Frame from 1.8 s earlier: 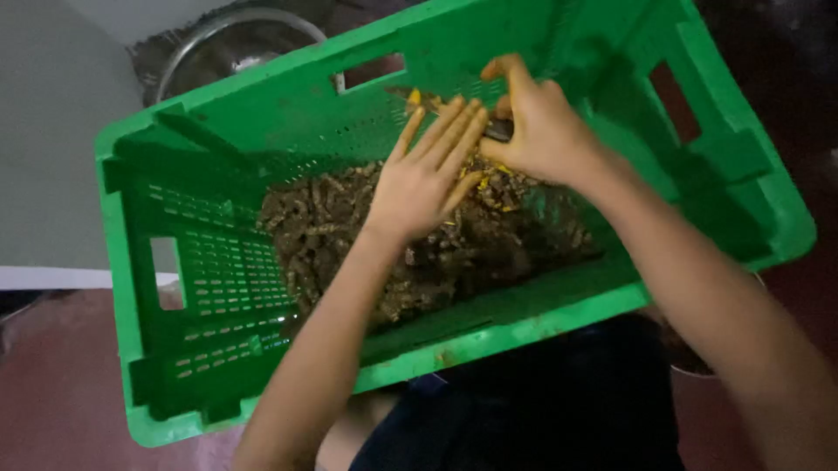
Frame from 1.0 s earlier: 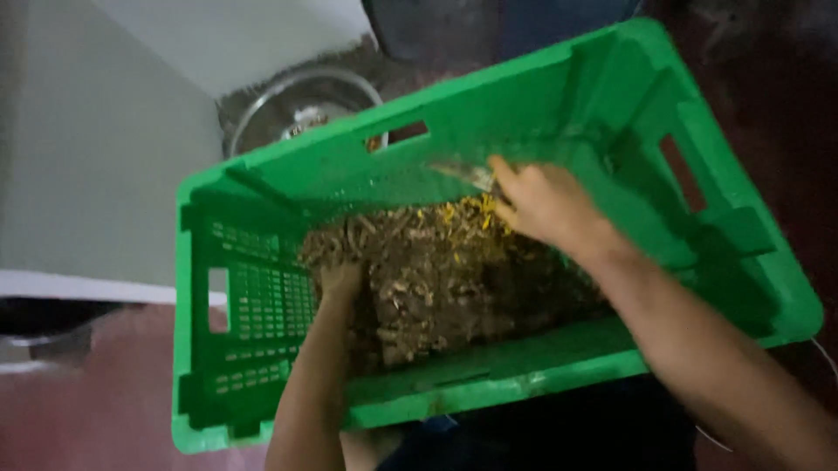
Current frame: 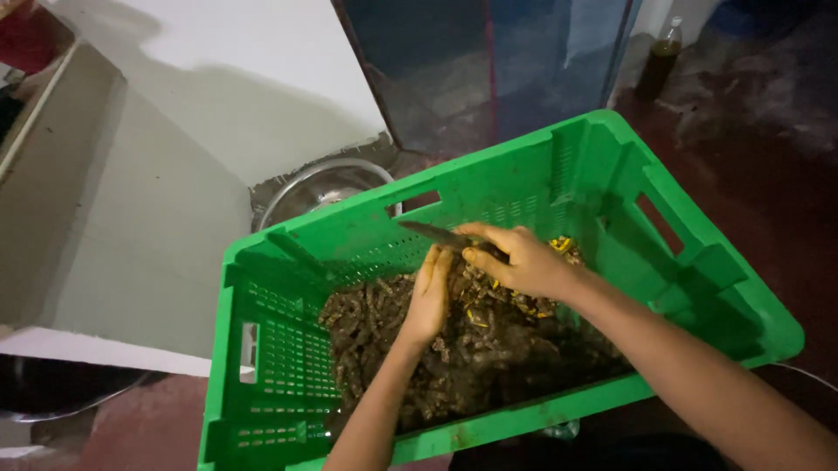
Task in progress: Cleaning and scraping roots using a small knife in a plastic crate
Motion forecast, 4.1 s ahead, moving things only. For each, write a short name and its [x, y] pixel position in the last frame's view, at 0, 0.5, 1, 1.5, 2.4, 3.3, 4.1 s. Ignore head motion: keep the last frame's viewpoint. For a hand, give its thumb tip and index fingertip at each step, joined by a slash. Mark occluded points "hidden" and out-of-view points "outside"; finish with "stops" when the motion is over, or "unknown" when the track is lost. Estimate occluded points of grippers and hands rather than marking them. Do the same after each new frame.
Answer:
small dark-handled knife: [452, 239] [452, 251] [450, 254] [455, 255] [476, 219] [478, 224] [468, 252]
turmeric root: [443, 255] [435, 264] [435, 268] [436, 268] [441, 259] [442, 255] [467, 244]
left hand: [454, 246]/[444, 240] [450, 257]/[459, 248] [453, 260]/[466, 261] [454, 264]/[460, 269] [435, 237]/[445, 234] [461, 257]/[431, 249] [468, 256]/[478, 241]
right hand: [471, 253]/[457, 234] [474, 270]/[455, 233] [471, 274]/[446, 236] [471, 273]/[453, 240] [489, 243]/[497, 225] [476, 258]/[492, 255] [492, 247]/[475, 215]

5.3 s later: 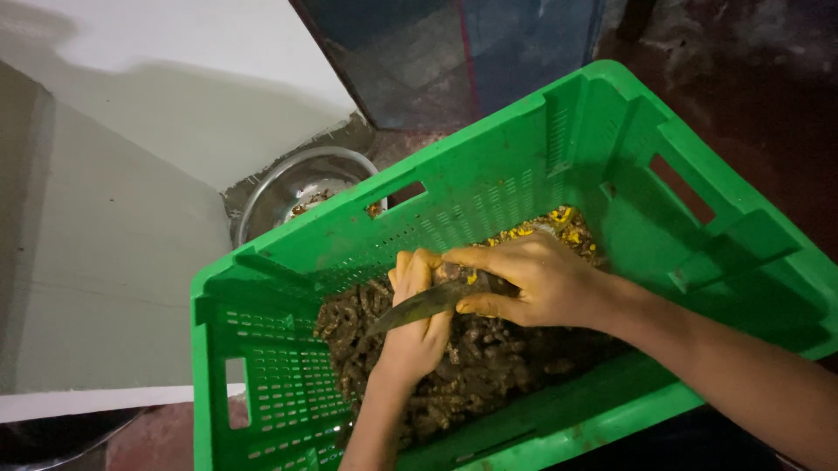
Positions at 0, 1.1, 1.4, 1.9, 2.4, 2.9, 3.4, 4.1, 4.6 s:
small dark-handled knife: [443, 297] [449, 282] [449, 303] [446, 313] [446, 315] [448, 289] [479, 236] [433, 279] [460, 222]
turmeric root: [448, 275] [454, 265] [448, 280] [453, 287] [455, 290] [449, 287] [422, 270] [435, 258] [439, 260]
left hand: [451, 287]/[452, 277] [481, 325]/[451, 266] [470, 316]/[448, 266] [477, 328]/[456, 274] [477, 329]/[456, 278] [476, 314]/[459, 310] [419, 257]/[426, 249] [422, 271]/[433, 248] [437, 286]/[447, 246]
right hand: [465, 304]/[443, 251] [469, 296]/[445, 235] [471, 318]/[443, 261] [470, 326]/[461, 278] [470, 327]/[458, 286] [467, 301]/[460, 276] [487, 250]/[511, 214] [451, 297]/[430, 210] [470, 237]/[462, 175]

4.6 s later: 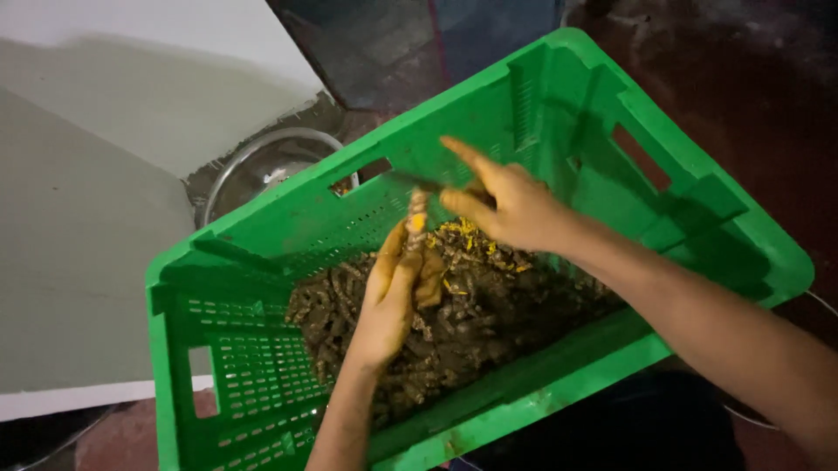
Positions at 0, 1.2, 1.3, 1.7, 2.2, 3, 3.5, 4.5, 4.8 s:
small dark-handled knife: [437, 188] [412, 256] [414, 254] [434, 192] [417, 252] [431, 240] [439, 197] [428, 233] [441, 199]
turmeric root: [416, 228] [415, 225] [415, 222] [420, 229] [420, 221] [431, 218] [434, 235] [433, 223] [442, 232]
left hand: [415, 252]/[425, 214] [405, 250]/[426, 224] [409, 250]/[430, 225] [415, 243]/[422, 250] [414, 251]/[443, 225] [429, 255]/[431, 278] [422, 263]/[452, 233] [429, 250]/[435, 267] [436, 246]/[451, 254]
right hand: [447, 203]/[439, 141] [432, 264]/[412, 173] [433, 265]/[412, 175] [451, 210]/[444, 127] [447, 267]/[414, 177] [454, 254]/[434, 180] [462, 217]/[445, 191] [451, 247]/[424, 187] [461, 219]/[441, 194]

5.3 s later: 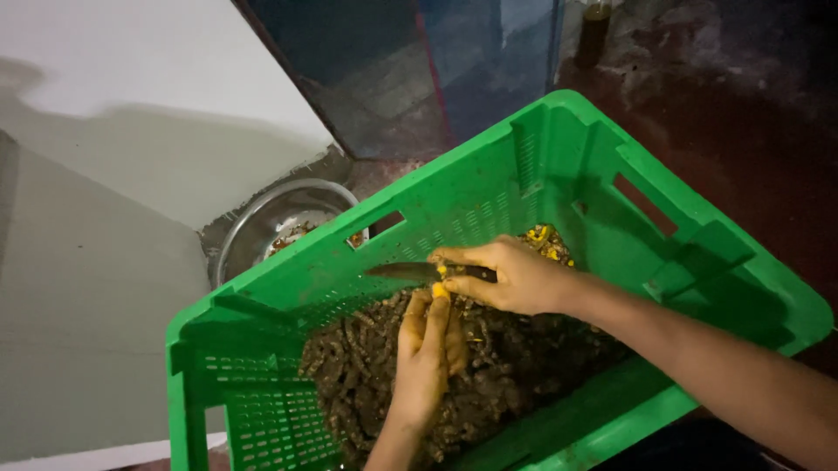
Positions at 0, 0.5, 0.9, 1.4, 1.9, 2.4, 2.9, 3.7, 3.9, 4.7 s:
small dark-handled knife: [432, 272] [430, 289] [432, 283] [431, 286] [431, 290] [429, 292] [437, 264] [432, 279] [425, 303] [427, 294]
left hand: [440, 304]/[444, 303] [447, 310]/[440, 280] [445, 309]/[441, 282] [443, 314]/[435, 278] [444, 321]/[438, 292] [442, 323]/[440, 299] [447, 326]/[436, 287] [438, 310]/[438, 281] [441, 319]/[427, 279] [436, 317]/[427, 285]
right hand: [458, 286]/[435, 259] [456, 299]/[427, 242] [457, 299]/[427, 244] [459, 302]/[432, 247] [461, 302]/[430, 247] [451, 306]/[422, 252] [462, 279]/[446, 256] [453, 290]/[430, 233] [454, 314]/[428, 235] [449, 306]/[436, 245]

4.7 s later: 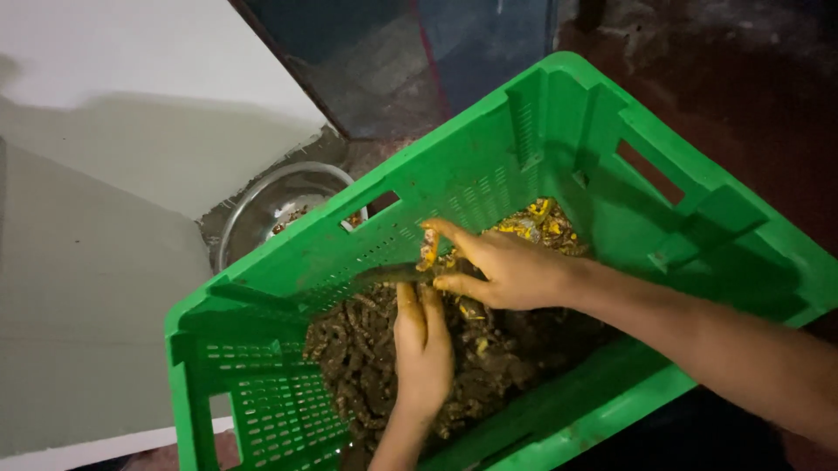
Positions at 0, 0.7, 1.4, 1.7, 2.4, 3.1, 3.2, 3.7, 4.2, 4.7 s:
small dark-handled knife: [422, 273] [418, 275] [412, 271] [421, 248] [418, 259] [418, 241] [416, 233] [409, 285] [414, 274] [415, 275]
left hand: [432, 296]/[422, 263] [432, 295]/[421, 265] [423, 297]/[409, 268] [427, 295]/[424, 272] [424, 291]/[421, 268] [424, 293]/[420, 280] [423, 292]/[421, 275] [422, 295]/[411, 263] [421, 294]/[408, 271] [420, 291]/[406, 253]
right hand: [446, 285]/[430, 221] [447, 289]/[420, 215] [444, 285]/[416, 218] [451, 268]/[423, 233] [450, 271]/[423, 224] [442, 257]/[418, 236] [443, 257]/[421, 227] [439, 295]/[416, 223] [447, 274]/[429, 227] [444, 289]/[423, 222]

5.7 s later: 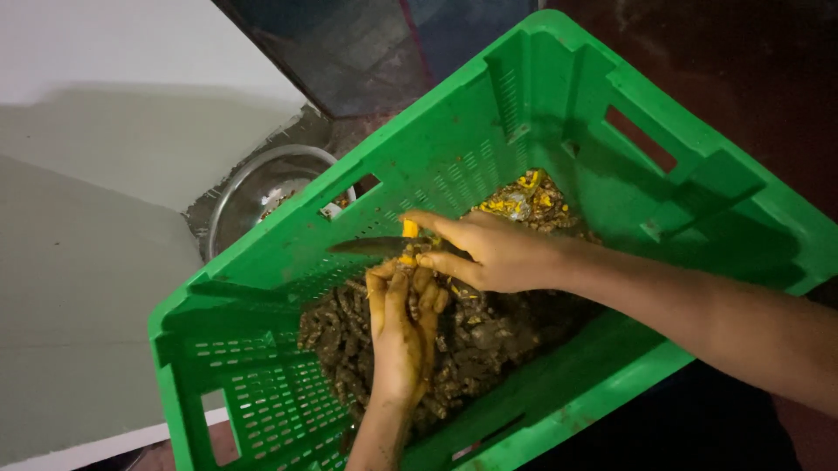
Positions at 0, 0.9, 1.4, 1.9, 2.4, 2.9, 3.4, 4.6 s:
small dark-handled knife: [399, 246] [403, 223] [403, 244] [401, 258] [401, 259] [400, 248] [400, 232] [403, 226]
right hand: [433, 261]/[401, 216] [431, 245]/[410, 221] [427, 258]/[407, 218] [431, 274]/[411, 213] [434, 273]/[407, 217] [428, 264]/[399, 214] [428, 246]/[409, 224] [419, 248]/[411, 223]

